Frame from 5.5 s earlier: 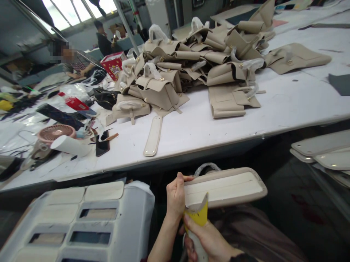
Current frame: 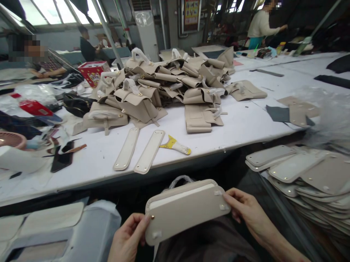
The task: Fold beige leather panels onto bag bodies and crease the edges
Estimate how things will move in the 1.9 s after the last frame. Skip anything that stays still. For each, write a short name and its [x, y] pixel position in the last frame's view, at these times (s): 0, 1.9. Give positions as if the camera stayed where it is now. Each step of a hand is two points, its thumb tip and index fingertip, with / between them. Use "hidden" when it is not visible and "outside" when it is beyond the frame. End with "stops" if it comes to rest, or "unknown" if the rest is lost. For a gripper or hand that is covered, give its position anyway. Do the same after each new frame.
beige leather base panel with studs: [187, 213] [183, 202]
left hand: [149, 215]/[147, 225] [151, 202]/[147, 216]
right hand: [224, 194]/[227, 204] [215, 184]/[222, 194]

